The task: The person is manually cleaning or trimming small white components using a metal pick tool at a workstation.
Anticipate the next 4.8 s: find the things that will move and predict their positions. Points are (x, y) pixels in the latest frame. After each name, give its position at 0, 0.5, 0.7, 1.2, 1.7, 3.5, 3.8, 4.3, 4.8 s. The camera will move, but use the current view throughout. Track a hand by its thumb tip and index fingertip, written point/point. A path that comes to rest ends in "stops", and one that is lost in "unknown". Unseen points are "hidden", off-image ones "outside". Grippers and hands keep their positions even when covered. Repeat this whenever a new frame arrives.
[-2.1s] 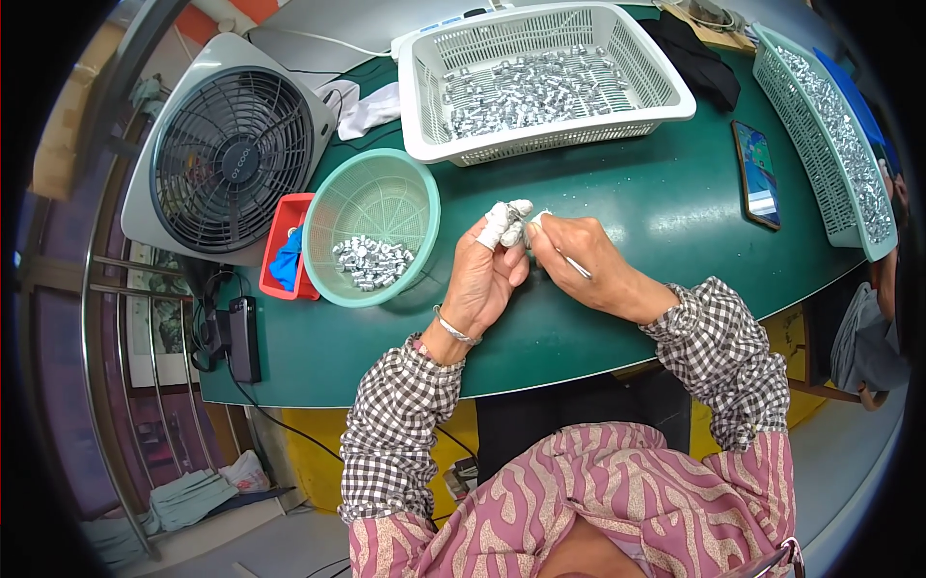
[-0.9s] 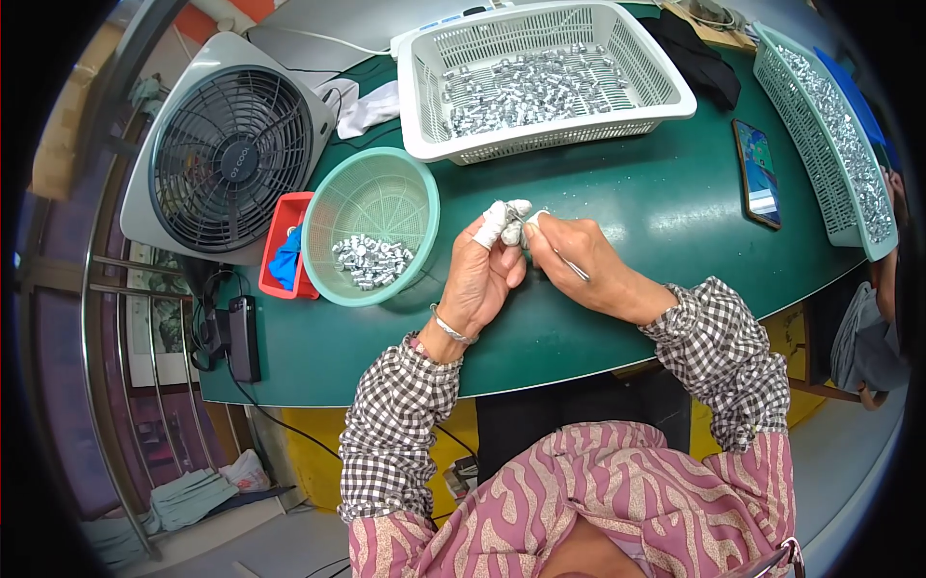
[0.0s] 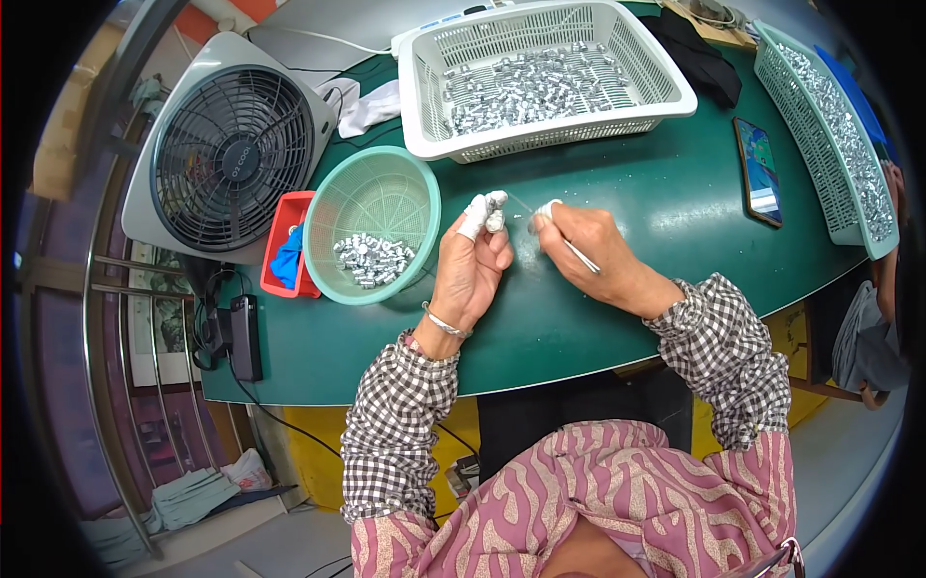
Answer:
thin metal pick tool: (556, 234) (561, 207) (560, 209) (555, 223) (558, 218) (589, 165) (594, 165) (588, 178) (588, 178)
small silvery-white component: (491, 204) (489, 206) (489, 208) (503, 216) (510, 214) (531, 157) hidden hidden hidden
left hand: (477, 202)/(502, 196) (475, 205)/(498, 201) (474, 205)/(497, 201) (485, 208)/(506, 203) (493, 209)/(511, 209) (530, 180)/(515, 177) (479, 123)/(480, 113) (343, 232)/(344, 228) (348, 219)/(345, 210)
right hand: (541, 225)/(545, 228) (547, 209)/(534, 201) (545, 215)/(529, 203) (540, 228)/(529, 219) (542, 220)/(531, 211) (570, 171)/(561, 186) (577, 168)/(564, 184) (572, 178)/(561, 194) (570, 182)/(560, 195)

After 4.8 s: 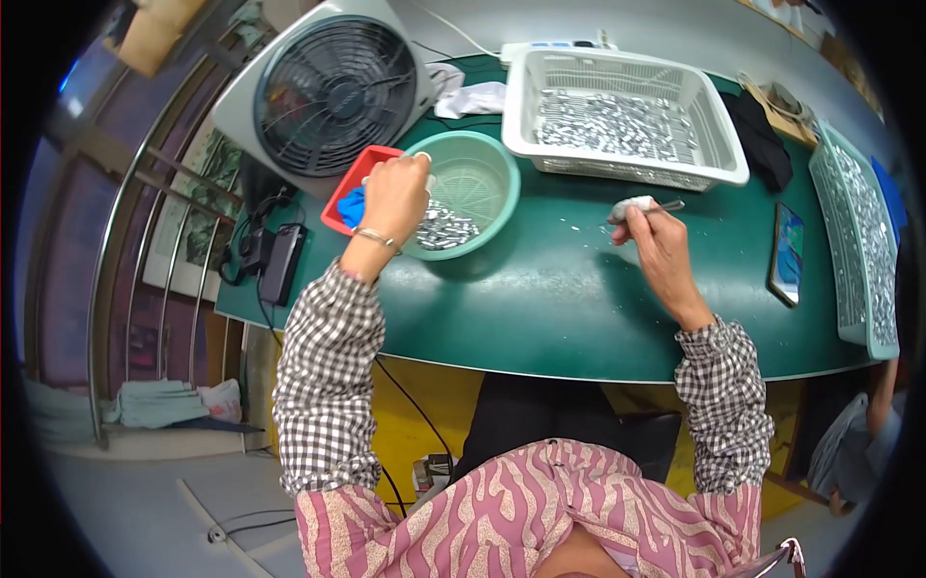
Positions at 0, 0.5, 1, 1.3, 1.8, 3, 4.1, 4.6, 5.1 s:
thin metal pick tool: (645, 212) (642, 212) (626, 244) (622, 244) (614, 251) (602, 249) (587, 256) (595, 219) (584, 257)
small silvery-white component: hidden (583, 212) (569, 216) (569, 218) (573, 222) (567, 211) (565, 218) (571, 209) (561, 216)
left hand: (426, 184)/(425, 176) (569, 211)/(581, 206) (554, 211)/(575, 210) (552, 212)/(574, 213) (558, 213)/(577, 212) (554, 205)/(582, 211) (555, 208)/(581, 219) (557, 204)/(585, 213) (554, 206)/(579, 221)
right hand: (631, 211)/(618, 220) (630, 208)/(623, 201) (608, 236)/(605, 221) (604, 239)/(600, 224) (603, 244)/(600, 230) (582, 241)/(588, 256) (591, 261)/(597, 261) (579, 221)/(573, 246) (583, 264)/(592, 265)

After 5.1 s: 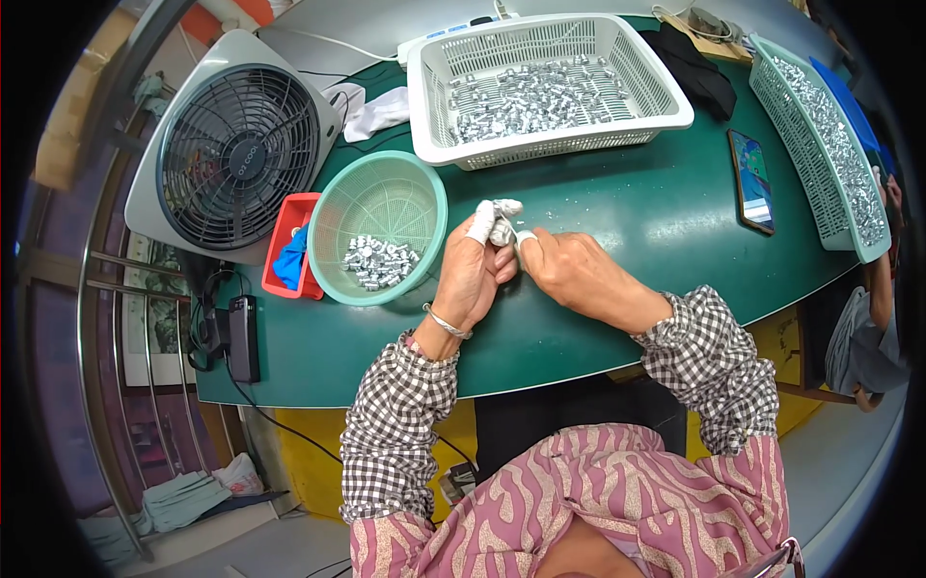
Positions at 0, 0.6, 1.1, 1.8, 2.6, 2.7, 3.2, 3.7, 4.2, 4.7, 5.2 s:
thin metal pick tool: (535, 251) (542, 224) (532, 251) (538, 227) (523, 244) (526, 248) (524, 244) (527, 240) (559, 229) (566, 211) (556, 214)
left hand: (488, 208)/(520, 215) (496, 210)/(526, 215) (485, 207)/(518, 211) (493, 207)/(525, 210) (487, 206)/(522, 208) (485, 206)/(520, 206) (487, 205)/(522, 211) (492, 207)/(526, 213) (484, 207)/(507, 199) (477, 209)/(497, 201) (487, 210)/(508, 204)
right hand: (537, 258)/(546, 257) (522, 220)/(528, 247) (527, 257)/(541, 258) (519, 231)/(531, 247) (519, 258)/(534, 255) (520, 259)/(535, 257) (524, 259)/(538, 257) (523, 253)/(540, 253) (545, 214)/(540, 200) (542, 213)/(528, 217) (533, 222)/(525, 222)

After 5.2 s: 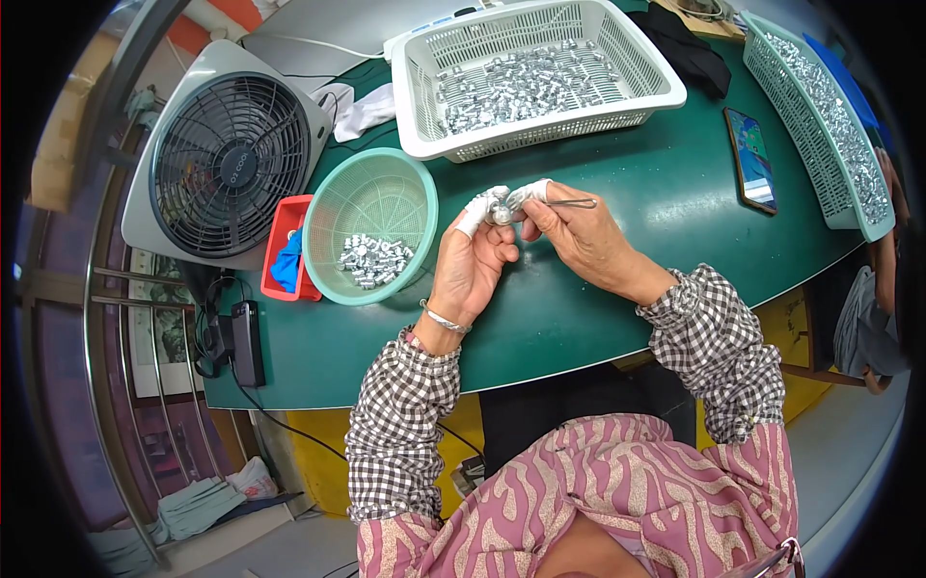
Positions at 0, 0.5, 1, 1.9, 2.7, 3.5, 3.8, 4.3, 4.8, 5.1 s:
thin metal pick tool: (550, 202) (546, 205) (552, 197) (576, 158) (573, 158) (581, 160) (578, 161) (579, 175) (576, 203) (568, 210)
small silvery-white component: (495, 208) (499, 209) (504, 208) (497, 208) (494, 103) hidden hidden hidden hidden hidden
small silvery-white component: hidden hidden hidden hidden hidden hidden (405, 213) (513, 199) stops
left hand: (480, 202)/(502, 194) (483, 203)/(504, 201) (490, 205)/(508, 205) (496, 214)/(496, 207) (506, 116)/(491, 115) (353, 253)/(349, 244) (398, 226)/(395, 216) (503, 200)/(514, 185) stops
right hand: (526, 211)/(519, 212) (529, 214)/(520, 203) (534, 195)/(525, 199) (567, 143)/(557, 165) (569, 151)/(557, 171) (558, 165)/(549, 186) (553, 167)/(549, 180) (561, 172)/(549, 175) (550, 197)/(539, 193) unknown

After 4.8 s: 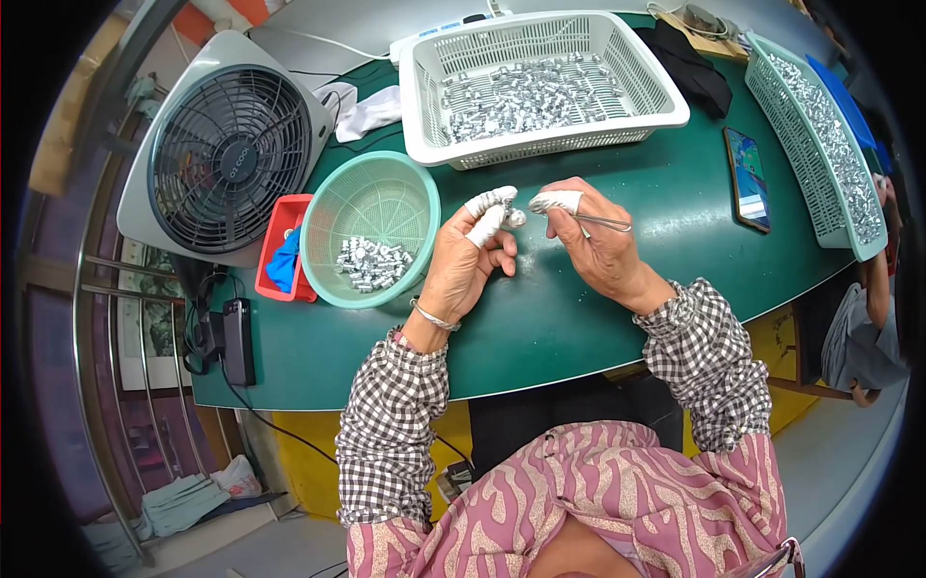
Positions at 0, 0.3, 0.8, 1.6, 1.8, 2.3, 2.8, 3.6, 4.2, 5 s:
thin metal pick tool: (577, 217) (569, 223) (555, 233) (553, 238) (551, 241) (524, 237) (542, 241) (527, 238) (535, 251) (549, 231)
left hand: (497, 213)/(511, 196) (501, 217)/(512, 198) (504, 219)/(507, 200) (484, 208)/(514, 199) (481, 206)/(519, 205) (493, 210)/(524, 219) (485, 207)/(519, 202) (494, 208)/(523, 210) (487, 207)/(514, 209) (487, 204)/(511, 194)

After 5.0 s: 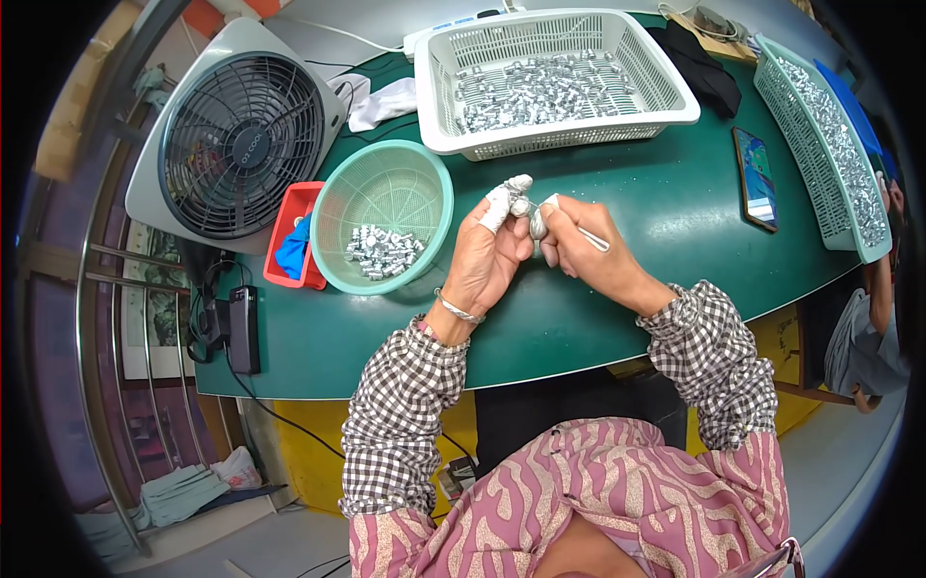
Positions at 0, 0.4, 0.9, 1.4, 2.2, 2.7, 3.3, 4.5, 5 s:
thin metal pick tool: (564, 221) (567, 215) (561, 216) (565, 213) (581, 196) (568, 211) (571, 195) (606, 167) (608, 167)
small silvery-white component: (514, 194) (521, 200) (517, 196) (520, 198) (514, 194) (514, 199) (522, 205) (536, 230) hidden
left hand: (503, 193)/(527, 184) (507, 197)/(537, 190) (503, 194)/(531, 187) (506, 197)/(533, 191) (493, 193)/(515, 185) (496, 195)/(518, 188) (508, 202)/(524, 196) (543, 245)/(528, 230) (510, 121)/(508, 112)
right hand: (546, 212)/(542, 238) (551, 207)/(542, 236) (545, 207)/(546, 238) (547, 205)/(546, 218) (571, 193)/(554, 196) (550, 211)/(545, 202) (558, 201)/(547, 198) (596, 162)/(575, 179) (602, 160)/(581, 174)

